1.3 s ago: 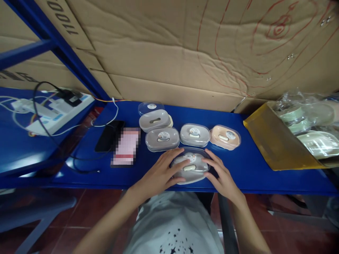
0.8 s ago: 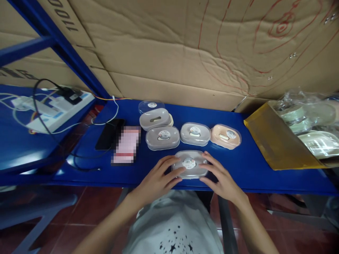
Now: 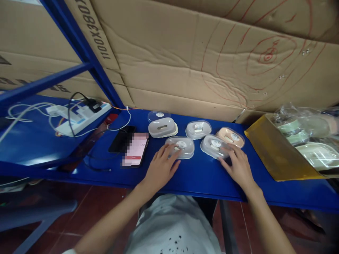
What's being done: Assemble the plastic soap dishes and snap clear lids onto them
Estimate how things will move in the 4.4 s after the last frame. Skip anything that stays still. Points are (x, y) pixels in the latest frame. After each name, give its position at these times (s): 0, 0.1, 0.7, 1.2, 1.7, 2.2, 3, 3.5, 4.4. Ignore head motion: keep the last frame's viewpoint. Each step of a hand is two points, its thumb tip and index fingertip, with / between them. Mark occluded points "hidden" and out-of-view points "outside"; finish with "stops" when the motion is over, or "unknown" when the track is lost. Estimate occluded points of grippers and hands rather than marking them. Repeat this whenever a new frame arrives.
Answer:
clear oval lid with sticker: (215, 145) (215, 142) (222, 128) stops
gray slotted soap tray: (215, 147) (215, 145) (222, 131) stops
cream soap dish base: (215, 149) (215, 146) (221, 132) stops
clear oval lid with sticker: (180, 146) (182, 146) (208, 139) (214, 141) stops
gray slotted soap tray: (180, 149) (182, 148) (207, 142) (213, 143) stops
cream soap dish base: (180, 150) (182, 149) (199, 146) (213, 144) stops
clear oval lid with sticker: (159, 116) (159, 116) (159, 116) (159, 116) (159, 116) (159, 116) (174, 124) (191, 157) (179, 147)
gray slotted soap tray: (162, 127) (162, 127) (166, 128) (166, 141) (170, 157) (189, 159) (188, 161) (191, 160) (178, 150)
cream soap dish base: (172, 131) (172, 131) (175, 144) (177, 156) (189, 161) (190, 160) (189, 163) (194, 163) (180, 154)
left hand: (173, 158)/(177, 147) (179, 159)/(185, 149) (166, 139)/(170, 131) (163, 154)/(166, 146) (169, 172)/(173, 163) (187, 173)/(190, 167) (173, 128)/(174, 121) (191, 169)/(196, 158) (175, 157)/(182, 147)
right hand: (219, 161)/(219, 152) (221, 154)/(223, 145) (199, 154)/(196, 141) (184, 171)/(179, 160) (197, 173)/(193, 165) (201, 173)/(196, 162) (200, 174)/(198, 159) (200, 173)/(201, 156) (201, 172)/(205, 155)

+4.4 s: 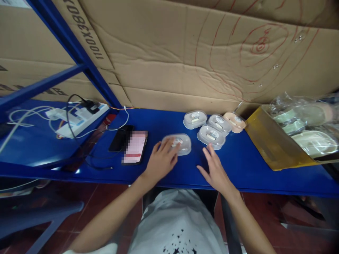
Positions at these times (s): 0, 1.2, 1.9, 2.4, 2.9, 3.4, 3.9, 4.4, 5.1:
gray slotted soap tray: (219, 126) (216, 124) (208, 131) (209, 135) stops
cream soap dish base: (219, 126) (217, 125) (209, 133) hidden hidden hidden (213, 138) stops
clear oval lid with sticker: (177, 143) (160, 115) (168, 117) (153, 109) stops
gray slotted soap tray: (176, 146) (160, 117) (170, 121) (166, 123) (164, 124) (167, 123) (165, 123) (168, 123) (162, 119)
cream soap dish base: (176, 147) (159, 117) (159, 117) (159, 117) (159, 117) (159, 117) hidden hidden (169, 131)
clear oval lid with sticker: (195, 118) (195, 118) (195, 118) (191, 117) (197, 116) (199, 114) (201, 110) stops
peach slotted soap tray: (234, 123) (234, 123) (234, 123) (234, 123) (234, 123) (234, 123) (234, 121) (230, 121) (222, 121)
cream soap dish base: (233, 123) (233, 123) (233, 123) (233, 123) (233, 123) (233, 123) hidden hidden (220, 125)
left hand: (174, 153)/(180, 143) (181, 137)/(184, 131) (174, 116)/(172, 112) (191, 127)/(194, 121) (181, 126)/(184, 118) (159, 149)/(153, 137) (178, 130)/(181, 122) (173, 128)/(173, 126) (177, 131)/(177, 129)
right hand: (200, 166)/(203, 149) (216, 129)/(217, 120) (218, 126)/(215, 120) (195, 122)/(191, 114) (197, 116)/(196, 114) (198, 121)/(197, 113) (215, 114)/(215, 110) (231, 124)/(233, 118) (220, 126)/(223, 122)

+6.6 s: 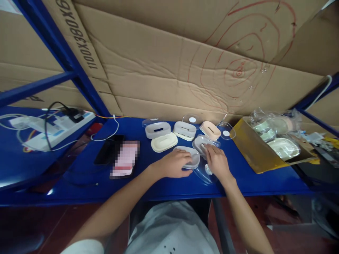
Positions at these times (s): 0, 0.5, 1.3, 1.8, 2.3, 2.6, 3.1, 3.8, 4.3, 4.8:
gray slotted soap tray: (204, 146) (203, 143) (199, 132) (201, 134) (196, 136) stops
cream soap dish base: (205, 145) (205, 145) (205, 145) (195, 145) stops
clear oval lid with sticker: (204, 171) (182, 163) (182, 163) (182, 163) (182, 163) (182, 163) (182, 163) (196, 162) (202, 165) (202, 165)
gray slotted soap tray: (188, 157) (183, 147) (164, 142) (164, 142) (164, 142) (164, 142) (161, 142) (166, 141) (163, 135) (165, 141)
cream soap dish base: (187, 155) (187, 155) (187, 155) (187, 155) (187, 155) (187, 155) hidden hidden (167, 148) (168, 164)
peach slotted soap tray: (210, 130) (210, 130) (210, 130) (210, 130) (210, 131) (214, 129) (224, 128) (222, 130) stops
left hand: (189, 169)/(190, 165) (186, 156)/(189, 153) (202, 179)/(205, 165) (194, 157)/(193, 152) (192, 155)/(191, 151) (192, 155)/(191, 151) (177, 145)/(184, 141) (173, 157)/(176, 147) (159, 145)/(156, 142) (168, 169)/(169, 158)
right hand: (206, 151)/(203, 147) (201, 145)/(202, 145) (203, 138)/(202, 131) (212, 129)/(210, 128) (207, 138)/(207, 131) (214, 131)/(214, 127) (219, 134)/(215, 125) (185, 157)/(181, 155) (177, 162)/(169, 154) (183, 165)/(181, 162)

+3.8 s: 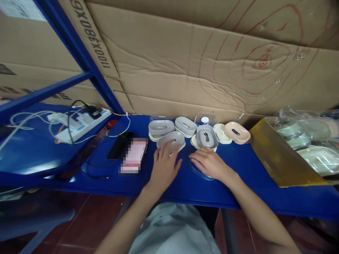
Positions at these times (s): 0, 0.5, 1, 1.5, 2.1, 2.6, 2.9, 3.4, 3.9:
clear oval lid with sticker: (202, 168) (211, 171) (211, 171) (211, 171) (211, 171) (211, 171) (211, 171) (190, 179) (184, 178)
gray slotted soap tray: (172, 142) (170, 135) (171, 141) (171, 141) (176, 168) (179, 175) (180, 177) (187, 178) (183, 180)
cream soap dish base: hidden (178, 148) (178, 163) (179, 173) (172, 166) (175, 172) (175, 174) (182, 174) (175, 176)
left hand: (179, 159)/(183, 149) (165, 145)/(163, 142) (173, 170)/(176, 160) (177, 187)/(182, 178) (168, 183)/(172, 167) (170, 190)/(174, 176) (170, 192)/(175, 178) (176, 192)/(178, 169) (178, 194)/(179, 168)
right hand: (192, 160)/(188, 157) (184, 164)/(175, 155) (189, 168)/(187, 164) (187, 153)/(176, 147) (186, 183)/(177, 179) (189, 193)/(178, 187) (193, 191)/(189, 177) (198, 196)/(194, 175) (185, 195)/(180, 176)

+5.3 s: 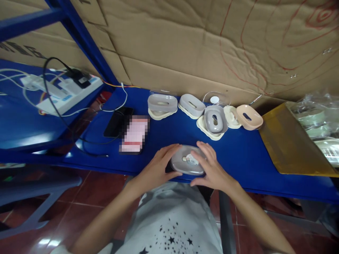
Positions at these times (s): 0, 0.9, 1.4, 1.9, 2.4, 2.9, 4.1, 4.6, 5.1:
gray slotted soap tray: (215, 120) (218, 129) (213, 132) (213, 132) (213, 132) (213, 132) (213, 132) (234, 136) (251, 146)
cream soap dish base: (210, 131) (209, 138) (207, 141) (207, 141) (207, 141) (207, 141) (207, 141) (213, 140) (199, 161)
clear oval lid with sticker: (190, 159) (185, 125) (184, 136) (185, 143) (183, 145) (183, 146) (181, 148) (174, 124) (174, 124)
gray slotted soap tray: (189, 161) (169, 127) (181, 144) (183, 147) (182, 148) (182, 149) (181, 151) (174, 127) (174, 127)
cream soap dish base: (188, 162) (168, 129) (181, 145) (183, 147) (182, 149) (182, 150) (181, 152) (174, 128) (174, 128)
left hand: (181, 170)/(180, 144) (172, 140)/(172, 128) (171, 156)/(174, 146) (178, 159)/(175, 131) (178, 161)/(179, 135) (178, 163)/(177, 136) (177, 162)/(176, 139) (199, 158)/(208, 145) (192, 172)/(196, 169)
right hand: (190, 177)/(190, 150) (209, 148)/(208, 133) (196, 154)/(192, 150) (196, 158)/(187, 147) (196, 160)/(185, 153) (198, 159)/(184, 157) (192, 163)/(183, 153) (235, 152)/(234, 148) (224, 139)/(221, 128)

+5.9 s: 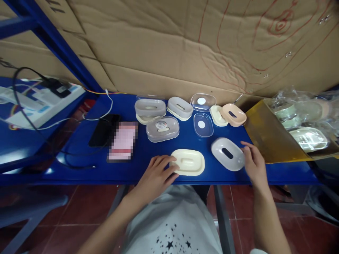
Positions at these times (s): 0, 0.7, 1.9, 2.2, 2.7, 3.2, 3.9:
clear oval lid with sticker: (203, 125) (203, 125) (236, 139) (217, 141) (181, 159) (178, 159) (173, 159)
gray slotted soap tray: (228, 153) (192, 160) (185, 161) (186, 160) (184, 163) (182, 162) (178, 161)
cream soap dish base: (188, 162) (181, 166) (186, 161) (186, 161) (184, 165) (182, 164) (178, 163)
left hand: (176, 172)/(177, 170) (177, 172)/(180, 152) (176, 173)/(180, 160) (176, 173)/(181, 157) (178, 174)/(177, 149) (177, 174)/(178, 151) (176, 174)/(174, 148)
right hand: (246, 151)/(241, 145) (198, 173)/(190, 159) (240, 149)/(248, 139) (218, 147)/(219, 137) (191, 174)/(183, 160) (189, 175)/(182, 159) (183, 172)/(176, 159)

